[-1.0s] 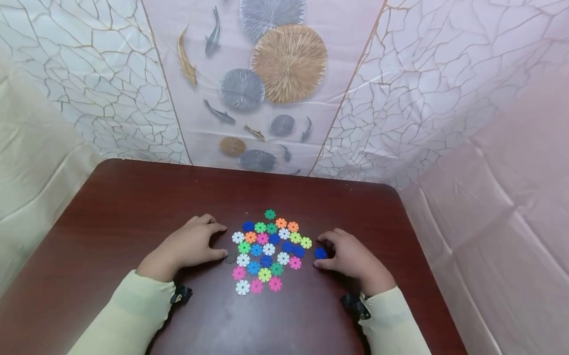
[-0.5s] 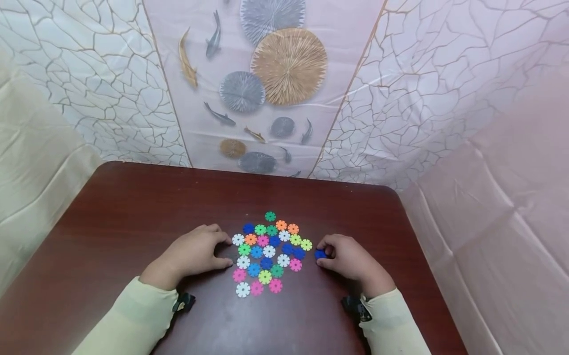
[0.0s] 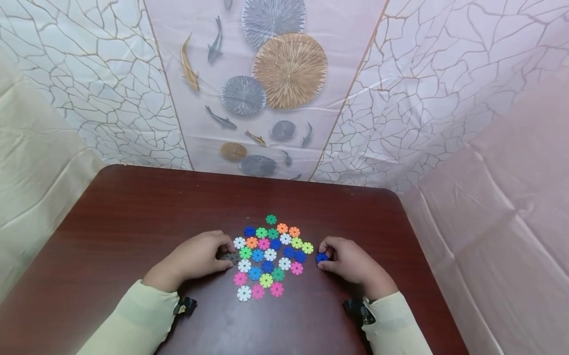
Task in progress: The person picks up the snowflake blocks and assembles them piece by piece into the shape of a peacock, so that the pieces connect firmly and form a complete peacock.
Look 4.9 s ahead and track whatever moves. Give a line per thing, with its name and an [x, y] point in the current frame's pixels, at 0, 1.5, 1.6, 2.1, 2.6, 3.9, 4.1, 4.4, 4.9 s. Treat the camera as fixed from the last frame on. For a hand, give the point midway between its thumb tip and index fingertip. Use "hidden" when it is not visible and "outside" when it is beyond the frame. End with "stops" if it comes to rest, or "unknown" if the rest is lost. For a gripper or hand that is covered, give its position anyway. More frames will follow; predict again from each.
dark brown snowflake block: [231, 258] [262, 242] [262, 242] [263, 243] [263, 240] [265, 243] [265, 244] [263, 239] [255, 234]
dark blue snowflake block: [322, 258] [274, 240] [274, 241] [272, 245] [272, 241] [275, 244] [273, 246] [273, 242] [264, 235]
left hand: [240, 258] [268, 242] [268, 242] [269, 245] [268, 240] [271, 245] [272, 246] [268, 240] [261, 236]
right hand: [325, 258] [283, 238] [283, 238] [281, 242] [281, 239] [281, 240] [280, 241] [288, 238] [302, 271]

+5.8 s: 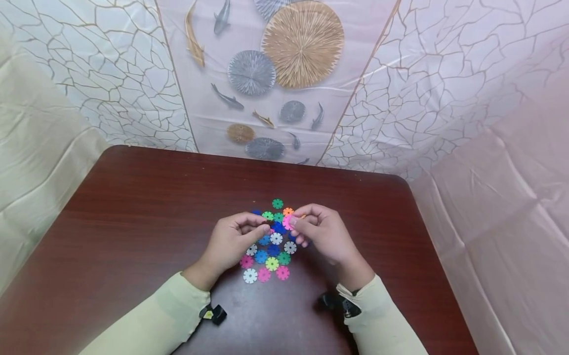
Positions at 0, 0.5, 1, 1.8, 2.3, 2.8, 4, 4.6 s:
pink snowflake block: [289, 223] [285, 228] [280, 231] [275, 220] [275, 222] [278, 229] stops
white snowflake block: [290, 248] [290, 248] [290, 248] [290, 247] [292, 224] [284, 225] [277, 220] [277, 220]
right hand: [296, 219] [293, 224] [288, 227] [291, 247] [299, 224] [293, 221] [310, 239] [309, 243]

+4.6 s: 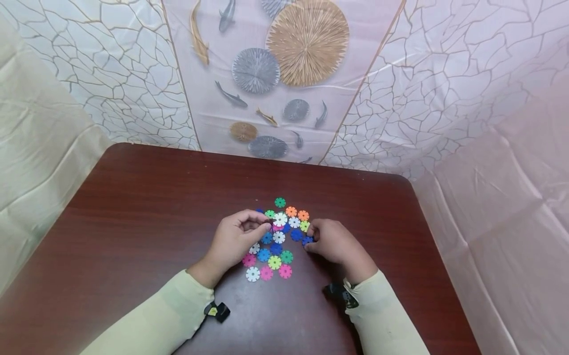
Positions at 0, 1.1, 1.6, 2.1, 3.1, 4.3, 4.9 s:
dark blue snowflake block: [307, 241] [282, 227] [280, 229] [271, 211] [280, 220] hidden [272, 216]
pink snowflake block: [285, 271] [285, 271] [285, 271] [285, 272] [284, 229] [277, 227] [263, 217]
right hand: [312, 241] [291, 225] [288, 227] [295, 265] [292, 230] [283, 228] [313, 211]

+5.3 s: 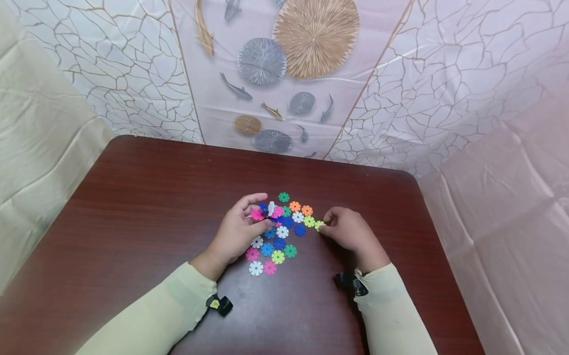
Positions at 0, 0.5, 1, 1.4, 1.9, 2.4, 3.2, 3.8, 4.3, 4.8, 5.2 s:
pink snowflake block: [277, 212] [274, 208] [276, 212] [278, 212] [280, 215] [276, 211] [283, 216] [284, 218] [284, 221] stops
white snowflake block: [271, 208] [266, 207] [268, 210] [270, 211] [271, 214] [268, 210] [278, 212] [279, 214] [277, 218] stops
dark blue snowflake block: [264, 210] [258, 210] [260, 213] [262, 214] [264, 217] [261, 212] [270, 212] [270, 214] [269, 218] stops
pink snowflake block: [257, 214] [254, 216] [256, 218] [259, 220] [260, 223] [256, 218] [262, 216] [263, 217] [263, 222] stops
yellow-green snowflake block: [319, 226] [322, 226] [308, 217] [295, 214] [291, 216] [289, 213] [292, 221] [294, 222] [295, 223] stops
yellow-green snowflake block: [309, 221] [309, 221] [309, 221] [309, 221] [309, 221] [309, 221] [308, 213] [295, 215] [294, 217] stops
left hand: [276, 208] [278, 212] [279, 214] [279, 213] [281, 217] [279, 213] [280, 215] [280, 217] [282, 219] stops
right hand: [328, 225] [329, 226] [315, 214] [303, 213] [300, 216] [318, 206] [316, 213] [302, 214] [302, 215] stops

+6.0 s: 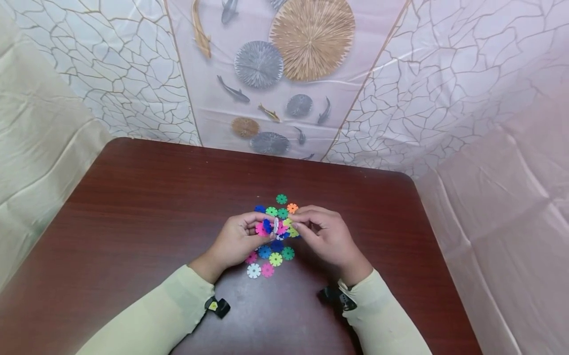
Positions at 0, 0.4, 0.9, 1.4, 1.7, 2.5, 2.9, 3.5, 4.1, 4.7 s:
pink snowflake block: [282, 229] [276, 216] [265, 205] [269, 208] [269, 208] [279, 223] [280, 226] [282, 227] [282, 229] [266, 205]
white snowflake block: [276, 226] [270, 212] [260, 202] [263, 204] [264, 204] [276, 216] [279, 219] [279, 218] [280, 221] [263, 198]
dark blue snowflake block: [267, 226] [261, 212] [251, 204] [255, 204] [255, 203] [269, 214] [271, 218] [271, 218] [273, 219] [255, 197]
pink snowflake block: [261, 229] [256, 218] [245, 209] [248, 209] [247, 207] [261, 213] [264, 214] [264, 214] [265, 216] [248, 199]
yellow-green snowflake block: [293, 232] [289, 220] [278, 208] [279, 213] [279, 213] [280, 232] [280, 234] [281, 234] [279, 237] [270, 212]
yellow-green snowflake block: [289, 224] [286, 210] [275, 198] [279, 203] [279, 204] [290, 222] [291, 226] [291, 227] [290, 229] [275, 201]
green snowflake block: [288, 253] [288, 253] [287, 251] [290, 250] [291, 239] [293, 211] [291, 214] [290, 215] [288, 216] [271, 191]
left hand: [282, 228] [275, 215] [264, 206] [264, 208] [261, 207] [272, 222] [272, 222] [273, 222] [272, 223] [259, 205]
right hand: [296, 222] [299, 211] [294, 252] [294, 251] [297, 236] [303, 210] [300, 212] [299, 215] [297, 217] [286, 254]

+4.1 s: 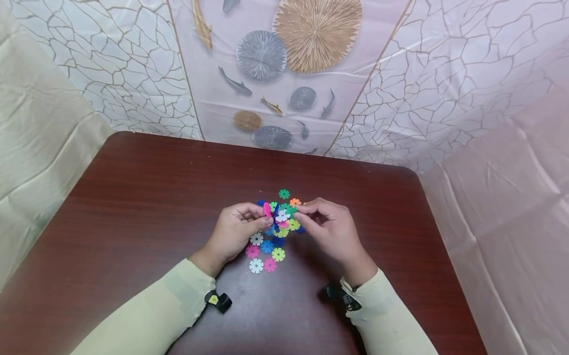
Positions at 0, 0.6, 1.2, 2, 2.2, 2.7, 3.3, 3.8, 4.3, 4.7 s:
pink snowflake block: [284, 224] [269, 200] [269, 201] [284, 227] [284, 228] [285, 232] [284, 232] [285, 232] [282, 222] [270, 205]
white snowflake block: [283, 216] [266, 193] [266, 194] [287, 221] [288, 222] [288, 226] [289, 226] [289, 226] [285, 215] [271, 197]
dark blue snowflake block: [276, 214] [258, 191] [259, 191] [283, 215] [284, 215] [285, 219] [284, 219] [285, 220] [279, 211] [264, 196]
pink snowflake block: [268, 211] [250, 194] [251, 194] [275, 217] [276, 217] [278, 220] [277, 220] [278, 220] [272, 209] [257, 196]
yellow-green snowflake block: [282, 232] [272, 207] [271, 208] [275, 230] [276, 232] [276, 235] [275, 235] [276, 235] [278, 228] [267, 213]
yellow-green snowflake block: [293, 224] [278, 196] [277, 198] [292, 226] [292, 229] [293, 233] [292, 233] [293, 233] [292, 223] [279, 204]
green snowflake block: [291, 211] [274, 186] [274, 186] [298, 218] [298, 221] [299, 225] [298, 225] [299, 225] [294, 213] [280, 192]
yellow-green snowflake block: hidden [277, 254] [280, 253] [300, 209] [297, 210] [295, 212] [294, 212] [292, 212] [288, 203] [270, 185]
left hand: [275, 218] [261, 200] [262, 201] [280, 218] [281, 219] [283, 221] [283, 220] [283, 221] [278, 214] [266, 202]
right hand: [300, 212] [288, 250] [288, 253] [308, 208] [304, 208] [302, 211] [301, 211] [300, 212] [301, 208] [279, 263]

